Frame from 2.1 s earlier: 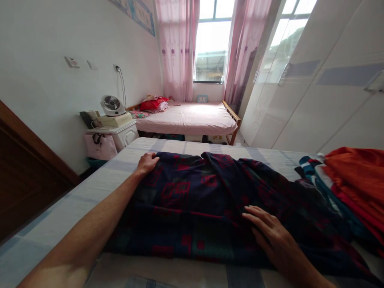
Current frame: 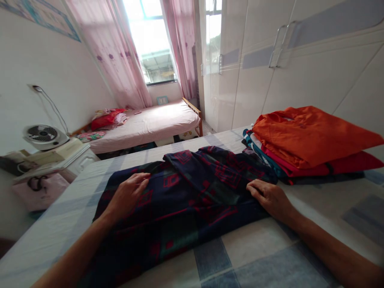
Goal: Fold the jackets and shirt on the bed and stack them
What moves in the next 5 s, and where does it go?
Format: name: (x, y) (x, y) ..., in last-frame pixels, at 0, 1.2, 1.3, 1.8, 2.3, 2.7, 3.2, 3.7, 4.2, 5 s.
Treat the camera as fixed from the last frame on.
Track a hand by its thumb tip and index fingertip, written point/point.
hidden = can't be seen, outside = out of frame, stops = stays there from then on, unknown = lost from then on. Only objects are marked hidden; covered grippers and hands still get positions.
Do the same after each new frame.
dark navy shirt with red and green pattern: (183, 202) (179, 205) (177, 206) (175, 211) (173, 207) (174, 207) (176, 210) (175, 209) (182, 204) (179, 203)
left hand: (149, 180)/(151, 176) (146, 232)/(144, 217) (144, 247)/(147, 226) (107, 219)/(113, 208) (96, 275)/(114, 260) (106, 227)/(119, 216) (124, 227)/(126, 208) (132, 212)/(136, 201) (167, 202)/(169, 187) (167, 201)/(169, 187)
right hand: (249, 187)/(246, 190) (249, 190)/(247, 188) (249, 191)/(245, 187) (248, 189)/(245, 186) (257, 209)/(252, 208) (246, 207)/(237, 205) (233, 211)/(225, 205) (235, 174)/(229, 170) (233, 152)/(234, 153) (221, 142)/(220, 143)

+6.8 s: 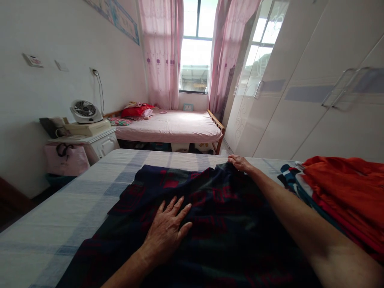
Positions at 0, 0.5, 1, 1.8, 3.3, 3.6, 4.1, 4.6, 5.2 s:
dark navy shirt with red and green pattern: (199, 224) (200, 223) (202, 226) (199, 223) (195, 220) (199, 240) (198, 244) (197, 248) (195, 243)
left hand: (192, 223)/(192, 204) (191, 223)/(193, 204) (157, 179)/(159, 170) (142, 164)/(137, 175) (142, 165)/(146, 163) (111, 204)/(120, 201) (102, 235)/(121, 225) (129, 236)/(141, 215) (138, 189)/(137, 187)
right hand: (230, 161)/(227, 162) (241, 148)/(240, 145) unknown

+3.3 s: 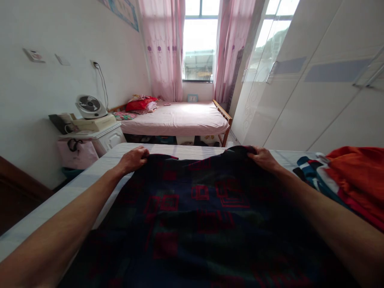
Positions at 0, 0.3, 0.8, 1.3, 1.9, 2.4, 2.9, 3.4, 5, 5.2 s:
dark navy shirt with red and green pattern: (201, 216) (205, 240) (204, 244) (203, 249) (201, 239) (200, 241) (210, 242) (208, 240) (222, 270) (220, 269)
left hand: (145, 160)/(148, 158) (112, 200)/(122, 197) (105, 232)/(124, 221) (132, 232)/(144, 210) (141, 184)/(141, 182) (130, 180)/(128, 183) (122, 205)/(112, 211) (115, 192)/(111, 193) unknown
right hand: (249, 155)/(244, 152) (285, 202)/(276, 194) (269, 186)/(263, 180) (263, 203)/(250, 195) (278, 180)/(278, 178) (279, 181)/(279, 178) (246, 222)/(240, 213) (237, 220)/(233, 221) (311, 243)/(282, 218) (304, 228)/(290, 223)

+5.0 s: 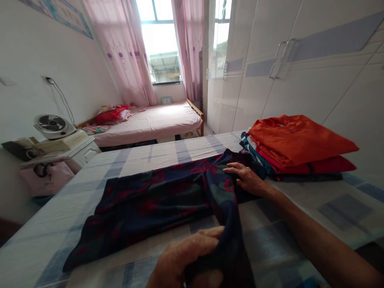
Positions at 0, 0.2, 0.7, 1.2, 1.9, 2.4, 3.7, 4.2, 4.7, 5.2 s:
left hand: (229, 271)/(243, 241) (265, 260)/(274, 236) (129, 191)/(123, 187) (145, 199)/(138, 189) (196, 191)/(198, 188) (174, 186)/(175, 181) (149, 196)/(149, 184) (145, 189)/(145, 181) (142, 180)/(141, 179) (137, 181)/(134, 172)
right hand: (239, 179)/(224, 171) (235, 172)/(228, 172) (227, 167)/(224, 169) (222, 157)/(221, 162) (222, 156)/(221, 160) (222, 155)/(219, 156) (248, 162)/(245, 162) (245, 160)/(238, 156) (234, 153)/(229, 152) (233, 152)/(229, 151)

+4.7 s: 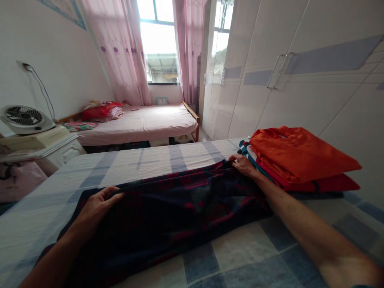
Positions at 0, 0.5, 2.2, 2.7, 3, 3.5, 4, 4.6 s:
dark navy shirt with red and green pattern: (174, 212) (176, 212) (182, 214) (197, 205) (237, 201) (227, 198) (183, 225) (182, 226)
left hand: (127, 194)/(125, 193) (119, 196)/(117, 184) (83, 228)/(89, 231) (175, 169)/(176, 161) (249, 183)/(243, 169) (205, 199)/(198, 194) (135, 230)/(135, 212) (149, 189)/(147, 191)
right hand: (233, 163)/(227, 162) (232, 162)/(227, 161) (145, 206)/(147, 187) (191, 162)/(167, 177) unknown

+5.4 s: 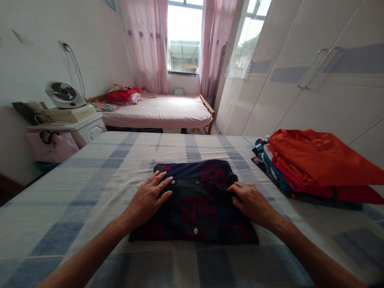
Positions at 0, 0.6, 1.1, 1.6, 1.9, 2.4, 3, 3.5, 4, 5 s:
dark navy shirt with red and green pattern: (195, 202) (193, 201) (189, 165) (203, 182) (206, 195) (204, 196) (203, 196) (201, 194) (203, 198) (327, 102)
left hand: (171, 190)/(173, 177) (158, 181)/(160, 187) (194, 132)/(201, 119) (228, 223)/(238, 207) (202, 209)/(204, 188) (183, 190)/(184, 177) (176, 184)/(176, 172) (175, 184)/(176, 172) (167, 177)/(168, 166) (165, 179)/(167, 172)
right hand: (234, 197)/(228, 194) (228, 184)/(221, 180) (214, 162)/(210, 155) (233, 172)/(228, 170) (228, 169)/(225, 168) (236, 174)/(236, 170) (240, 216)/(234, 210) (226, 208)/(219, 200) (226, 203)/(224, 197) (381, 105)/outside

